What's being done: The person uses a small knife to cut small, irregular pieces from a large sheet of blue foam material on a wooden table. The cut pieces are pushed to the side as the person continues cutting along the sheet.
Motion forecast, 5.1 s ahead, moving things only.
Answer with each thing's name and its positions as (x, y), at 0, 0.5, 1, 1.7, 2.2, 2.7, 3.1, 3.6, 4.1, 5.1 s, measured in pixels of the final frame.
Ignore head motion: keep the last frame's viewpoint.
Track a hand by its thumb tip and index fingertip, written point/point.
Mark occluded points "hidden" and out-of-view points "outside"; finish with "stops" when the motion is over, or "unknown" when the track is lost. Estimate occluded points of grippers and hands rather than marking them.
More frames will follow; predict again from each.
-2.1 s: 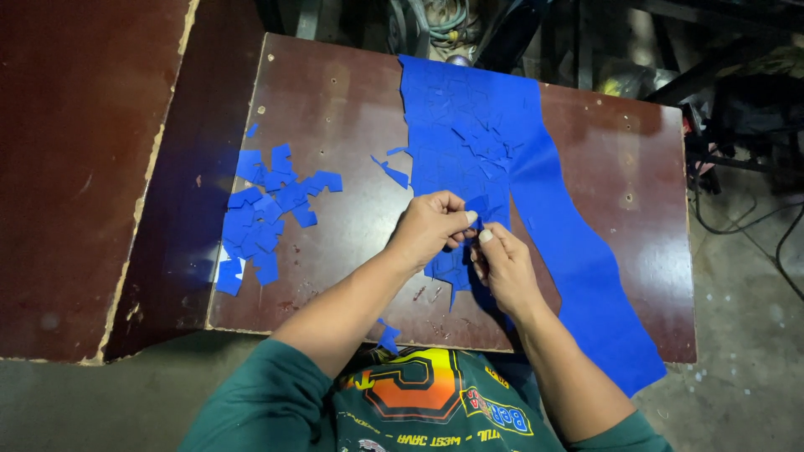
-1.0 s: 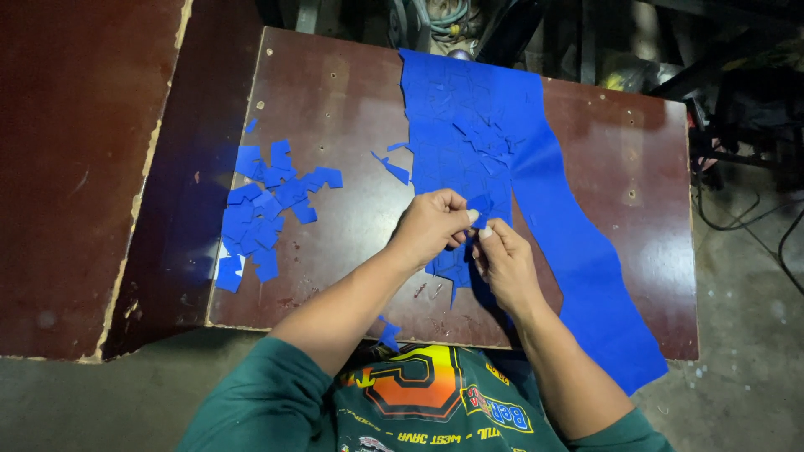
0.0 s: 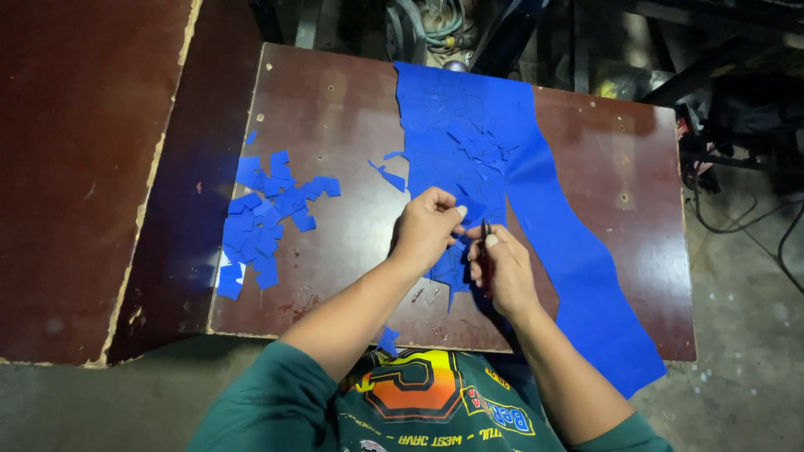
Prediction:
small red-handled snips: (485, 251) (480, 242) (479, 242) (480, 240) (481, 241) (502, 245) (487, 250) (483, 244) (478, 238) (477, 237)
left hand: (461, 210)/(457, 208) (465, 217)/(465, 217) (467, 222)/(470, 222) (470, 224)/(470, 228) (472, 226)/(471, 230) (465, 224)/(472, 217) (460, 216)/(471, 207) (455, 213)/(465, 201) (462, 215)/(460, 207) (465, 221)/(465, 212)
right hand: (489, 238)/(471, 236) (479, 232)/(465, 238) (482, 233)/(468, 240) (483, 234)/(470, 241) (484, 232)/(470, 241) (512, 222)/(490, 215) (490, 234)/(475, 220) (485, 233)/(469, 231) (477, 234)/(466, 252) (478, 234)/(468, 245)

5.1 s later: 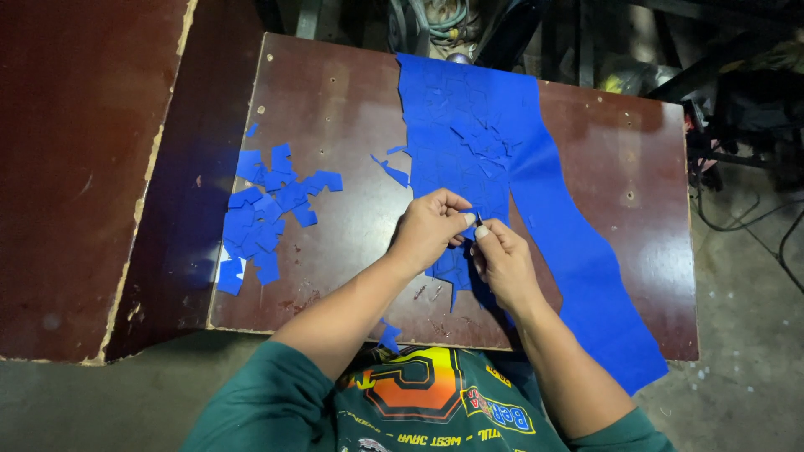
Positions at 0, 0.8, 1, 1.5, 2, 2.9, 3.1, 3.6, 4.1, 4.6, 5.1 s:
large blue foam sheet: (501, 168) (501, 168) (501, 168) (501, 168) (501, 168) (503, 170) (502, 169) (503, 173) (503, 171) (492, 182) (484, 171)
small red-handled snips: (480, 235) (480, 235) (481, 233) (488, 244) (484, 245) (521, 214) (518, 219) (518, 219) (508, 232) (534, 223) (495, 172)
small blue foam piece: (471, 222) (472, 224) (472, 224) (466, 218) (339, 177) hidden hidden hidden hidden hidden hidden
left hand: (468, 218)/(468, 209) (467, 222)/(465, 213) (468, 223)/(466, 216) (460, 218)/(465, 202) (330, 173)/(339, 165) (435, 245)/(446, 222) (426, 235)/(442, 214) (437, 244)/(430, 199) (425, 230)/(411, 213) (436, 242)/(427, 220) (425, 223)/(419, 206)
right hand: (482, 232)/(471, 242) (481, 230)/(469, 239) (484, 230)/(469, 240) (493, 225)/(475, 228) (491, 226)/(469, 227) (514, 218)/(526, 203) (531, 220)/(533, 203) (511, 239)/(524, 209) (509, 238)/(519, 228) (534, 221)/(540, 210) (475, 176)/(496, 161)

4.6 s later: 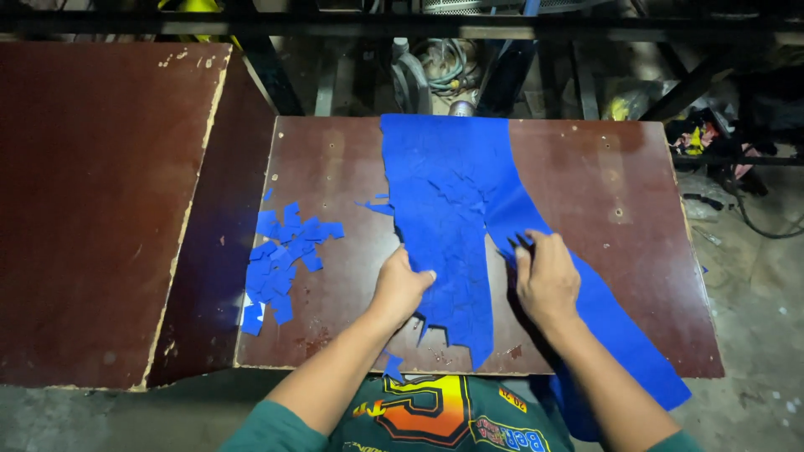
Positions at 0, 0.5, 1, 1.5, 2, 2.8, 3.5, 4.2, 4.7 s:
large blue foam sheet: (477, 213) (473, 205) (486, 192) (489, 204) (484, 202) (474, 204) (476, 205) (488, 201) (492, 201)
small red-handled snips: (521, 247) (484, 204) (500, 183) (500, 215) (500, 251) (476, 307) (483, 308) (496, 295) (506, 281)
left hand: (434, 273)/(425, 254) (423, 257)/(417, 242) (457, 296)/(447, 292) (439, 271)/(432, 265) (452, 278)/(444, 273) (447, 277)/(440, 288) (458, 294)/(451, 292) (484, 259)/(473, 249) (489, 242)/(474, 233)
right hand: (521, 245)/(526, 235) (465, 209)/(485, 194) (489, 184)/(505, 185) (520, 212)/(513, 202) (472, 257)/(479, 261) (473, 298)/(458, 314) (473, 290)/(465, 310) (499, 285)/(480, 289) (509, 274)/(493, 276)

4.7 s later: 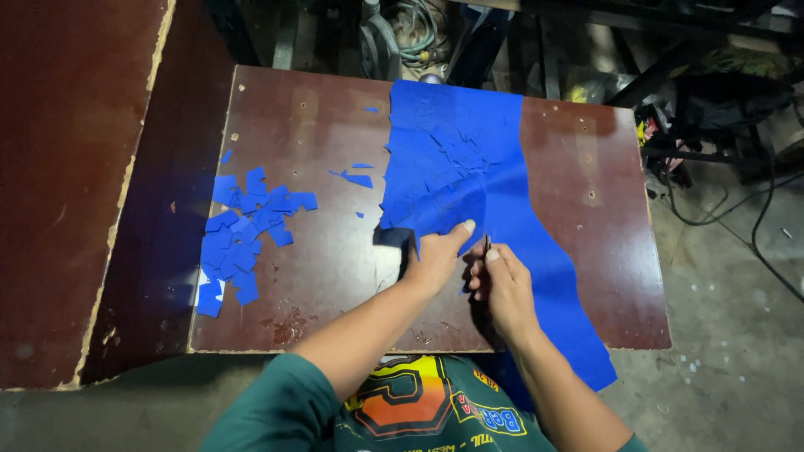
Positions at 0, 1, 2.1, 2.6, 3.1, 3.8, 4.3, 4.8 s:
small red-handled snips: (486, 260) (482, 250) (483, 247) (483, 244) (483, 243) (481, 238) stops
left hand: (474, 220)/(456, 211) (477, 213)/(454, 212) (470, 218)/(459, 237) (473, 224)/(464, 242) (474, 225)/(463, 246) (477, 225)/(465, 246) (479, 227)/(466, 246) (477, 202)/(468, 221)
right hand: (490, 253)/(473, 255) (484, 245)/(469, 252) (484, 244)/(470, 257) (484, 241)/(471, 253) stops

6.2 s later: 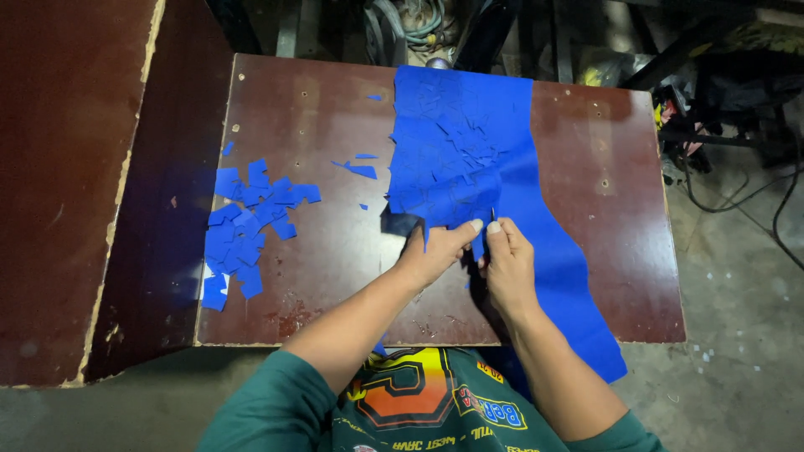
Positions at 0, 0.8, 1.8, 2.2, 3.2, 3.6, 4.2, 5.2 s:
large blue foam sheet: (489, 168) (472, 167) (469, 167) (469, 167) (467, 168) (467, 169) (468, 173) (473, 192)
small red-handled snips: (492, 225) (462, 261) (455, 250) (454, 251) (451, 250) (450, 249) (483, 238) (435, 232)
left hand: (484, 223)/(473, 244) (438, 229)/(431, 239) (435, 229)/(429, 245) (438, 230)/(430, 247) (444, 234)/(435, 254) (443, 233)/(437, 251) (434, 250)/(433, 249) (383, 242)/(389, 233)
right hand: (494, 224)/(479, 233) (462, 253)/(445, 262) (455, 249)/(443, 259) (455, 249)/(443, 258) (451, 246)/(449, 264) (451, 244)/(449, 264) (489, 238)/(472, 239) (441, 241)/(426, 226)

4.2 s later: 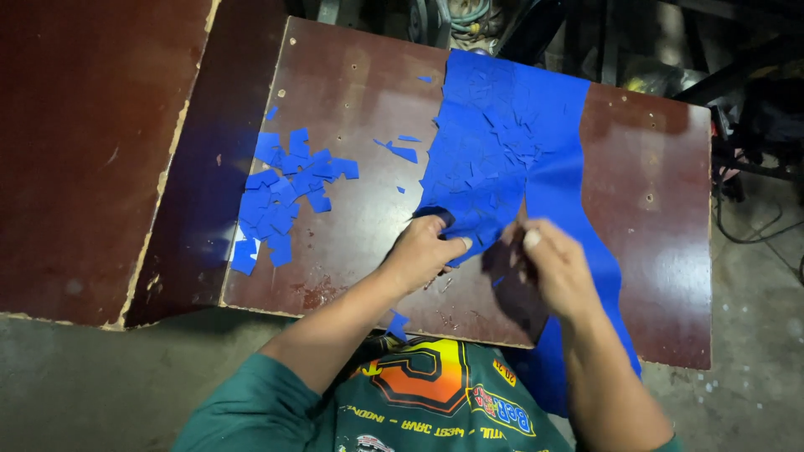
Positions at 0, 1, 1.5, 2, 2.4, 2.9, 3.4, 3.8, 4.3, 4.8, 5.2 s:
large blue foam sheet: (519, 167) (520, 188) (519, 163) (594, 220) (577, 217) (566, 211) (562, 220) (556, 217) (551, 209) (547, 212) (551, 205)
small red-handled snips: (521, 236) (477, 223) (482, 179) hidden hidden hidden (449, 223) (442, 224) (433, 225) (440, 223) (478, 191)
left hand: (473, 242)/(470, 240) (417, 227)/(424, 219) (421, 228)/(426, 226) (472, 228)/(469, 223) (419, 215)/(423, 211) (413, 203)/(417, 201) (414, 200)/(417, 200) (410, 195)/(411, 202) (410, 197)/(408, 205) (410, 194)/(404, 200) (412, 197)/(406, 198)
right hand: (528, 237)/(509, 236) (483, 233)/(468, 216) (474, 187)/(486, 165) (535, 249)/(560, 252) (496, 225)/(486, 208) (469, 178)/(467, 162) (454, 217)/(435, 223) (448, 227)/(433, 239) (435, 227)/(423, 240) (444, 224)/(431, 236) (481, 189)/(466, 195)

